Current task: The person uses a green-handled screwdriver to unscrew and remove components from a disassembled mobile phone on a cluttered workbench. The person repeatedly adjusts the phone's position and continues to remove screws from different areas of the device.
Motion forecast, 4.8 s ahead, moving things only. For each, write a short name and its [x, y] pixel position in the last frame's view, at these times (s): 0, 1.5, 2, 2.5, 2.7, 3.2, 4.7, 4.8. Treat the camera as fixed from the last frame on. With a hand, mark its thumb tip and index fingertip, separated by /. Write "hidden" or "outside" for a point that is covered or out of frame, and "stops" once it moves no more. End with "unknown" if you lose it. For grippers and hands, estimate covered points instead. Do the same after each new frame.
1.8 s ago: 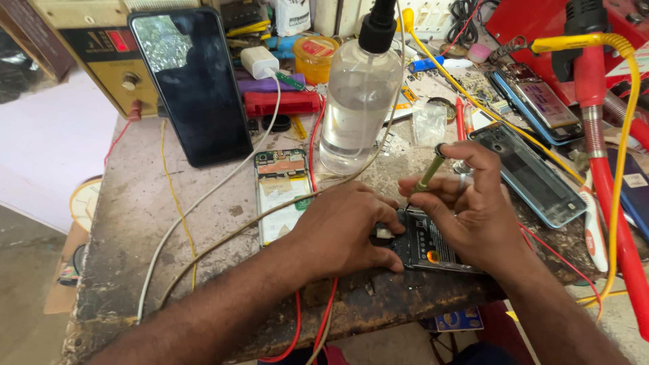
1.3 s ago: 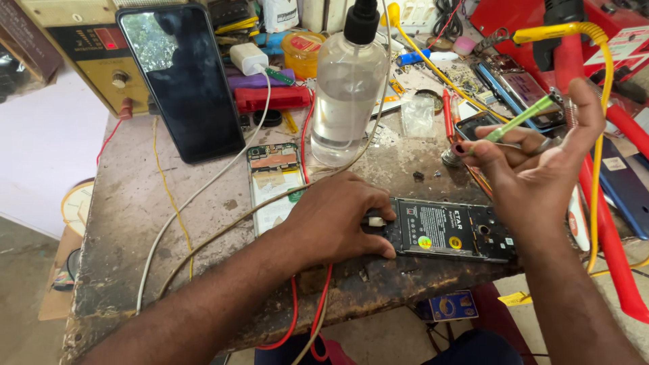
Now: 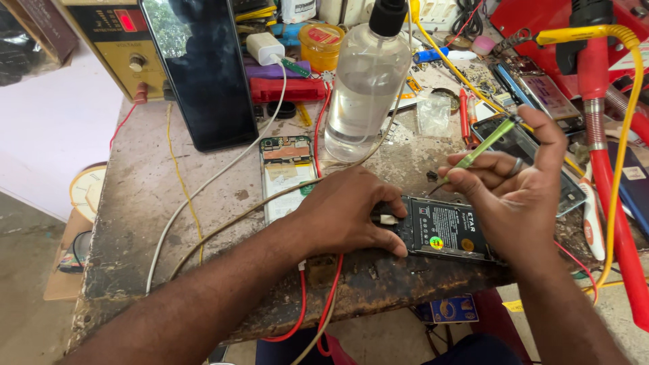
green-handled screwdriver: [481, 148] [439, 178] [439, 187] [437, 183] [433, 186] [528, 157] [471, 167] [465, 172]
right hand: [456, 173]/[519, 115] [432, 202]/[466, 163] [435, 199]/[464, 170] [425, 197]/[464, 159] [419, 207]/[453, 164] [490, 174]/[569, 139] [444, 192]/[508, 132] [441, 196]/[502, 135]

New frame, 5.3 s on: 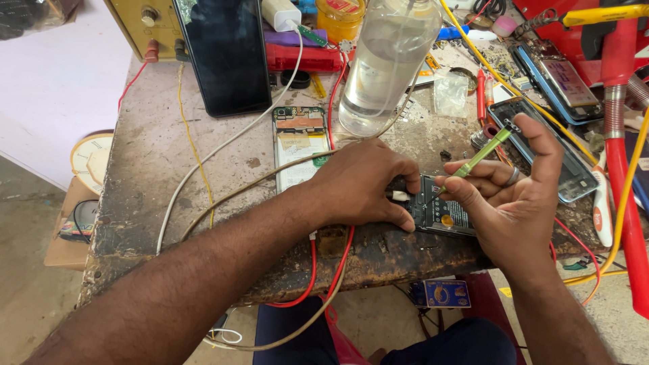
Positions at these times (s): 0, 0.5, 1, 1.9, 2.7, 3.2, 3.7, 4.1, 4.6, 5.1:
green-handled screwdriver: [479, 156] [472, 157] [474, 156] [465, 172] [467, 168] [459, 181] [477, 172] [488, 172] [480, 185] [478, 185]
left hand: [408, 232]/[407, 192] [408, 233]/[407, 193] [408, 233]/[408, 193] [409, 233]/[405, 181] [410, 234]/[408, 179] [410, 234]/[409, 178] [408, 233]/[410, 176] stops
right hand: [452, 182]/[512, 123] [444, 186]/[504, 125] [445, 183]/[507, 124] [440, 193]/[495, 153] [438, 197]/[489, 148] [440, 199]/[490, 157] [448, 195]/[513, 143] [458, 193]/[531, 146] [455, 205]/[525, 150] [454, 206]/[522, 151]

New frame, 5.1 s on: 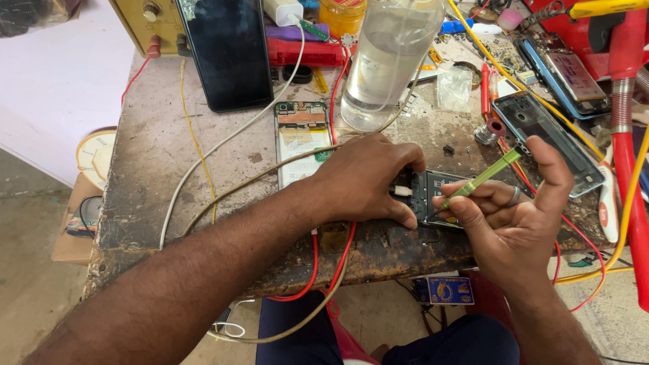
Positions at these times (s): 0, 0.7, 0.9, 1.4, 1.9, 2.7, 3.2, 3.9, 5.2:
green-handled screwdriver: [482, 178] [482, 178] [479, 182] [471, 188] [466, 193] [465, 206] [542, 116] [526, 117] [470, 169]
opened black phone with black battery: [464, 204] [464, 203] [463, 203] [470, 204] [468, 206] [473, 202] [479, 211] [470, 208] [459, 205]
left hand: [411, 229]/[415, 169] [412, 228]/[416, 169] [411, 229]/[415, 169] [410, 229]/[418, 174] [408, 231]/[422, 185] [407, 233]/[420, 188] [410, 230]/[409, 174] stops
right hand: [457, 201]/[526, 144] [457, 201]/[527, 147] [453, 206]/[519, 153] [456, 204]/[493, 156] [446, 215]/[503, 169] [445, 232]/[500, 197] [510, 134]/[585, 92] [495, 136]/[575, 90] [449, 192]/[510, 131]

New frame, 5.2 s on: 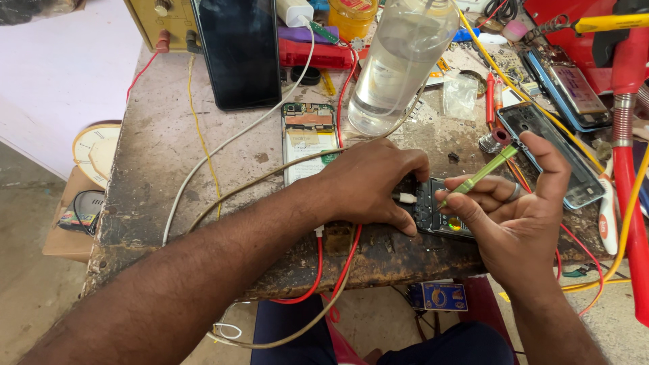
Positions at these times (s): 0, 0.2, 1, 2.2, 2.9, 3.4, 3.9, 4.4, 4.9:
green-handled screwdriver: [477, 176] [474, 178] [486, 177] [470, 200] [461, 204] [527, 124] [540, 131] [495, 143] [490, 151]
opened black phone with black battery: [464, 212] [464, 213] [464, 213] [466, 210] [476, 212] [484, 207] [488, 208] [482, 207] [475, 205]
left hand: [411, 237]/[419, 178] [411, 237]/[419, 178] [420, 220]/[424, 184] [411, 237]/[434, 130] [414, 225]/[431, 125] [421, 223]/[434, 128] [426, 227]/[435, 134] stops
right hand: [455, 198]/[518, 141] [450, 200]/[514, 142] [458, 198]/[528, 145] [456, 202]/[486, 162] [436, 221]/[498, 184] [503, 146]/[564, 101] [511, 147]/[590, 105] [462, 165]/[542, 109] [459, 174]/[537, 116]

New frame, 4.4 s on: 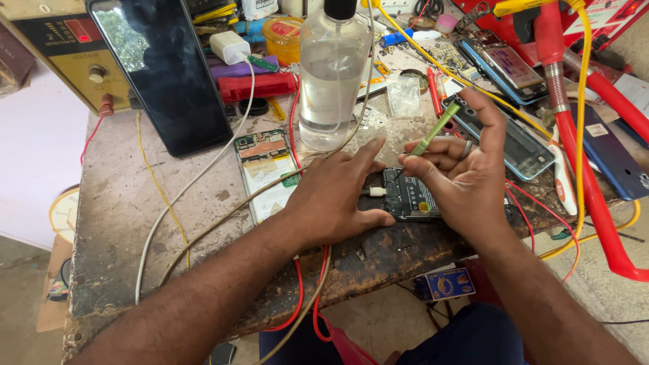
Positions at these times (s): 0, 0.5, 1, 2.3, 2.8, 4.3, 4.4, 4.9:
green-handled screwdriver: [431, 135] [429, 143] [420, 148] [422, 151] stops
left hand: [391, 225]/[379, 135] [389, 225]/[379, 133] [388, 226]/[377, 134] [380, 199]/[381, 142] [378, 201]/[381, 141] unknown
right hand: [408, 161]/[463, 96] [408, 170]/[460, 104] [401, 176]/[450, 109] [401, 178]/[451, 116] [404, 177]/[454, 115] [405, 178]/[453, 116] [404, 177]/[453, 116] [402, 183]/[448, 122]

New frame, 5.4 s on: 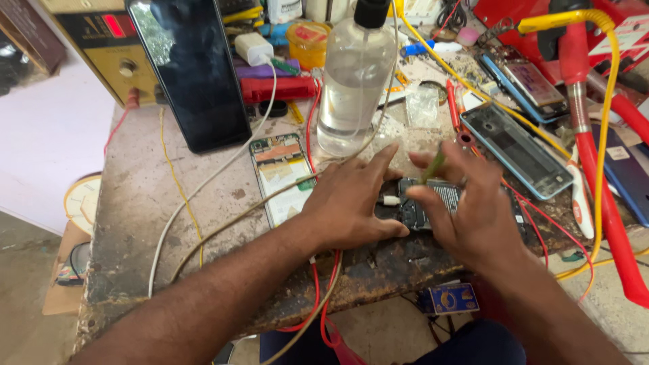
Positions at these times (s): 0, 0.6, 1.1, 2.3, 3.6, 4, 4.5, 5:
green-handled screwdriver: [432, 168] [436, 171] [426, 182] [423, 90] [438, 85] [463, 124] [443, 148] [440, 149]
opened black phone with black battery: [449, 207] [455, 211] [463, 213] [449, 206] [444, 206] [443, 206] [437, 208] [436, 208]
left hand: [402, 236]/[393, 143] [405, 238]/[395, 147] [404, 237]/[394, 170] [404, 235]/[392, 152] stops
right hand: [415, 190]/[456, 148] [419, 196]/[458, 151] [411, 204]/[450, 163] [406, 110]/[445, 57] [418, 104]/[462, 48] [440, 145]/[503, 88] [422, 172]/[476, 111] [419, 175]/[471, 113]

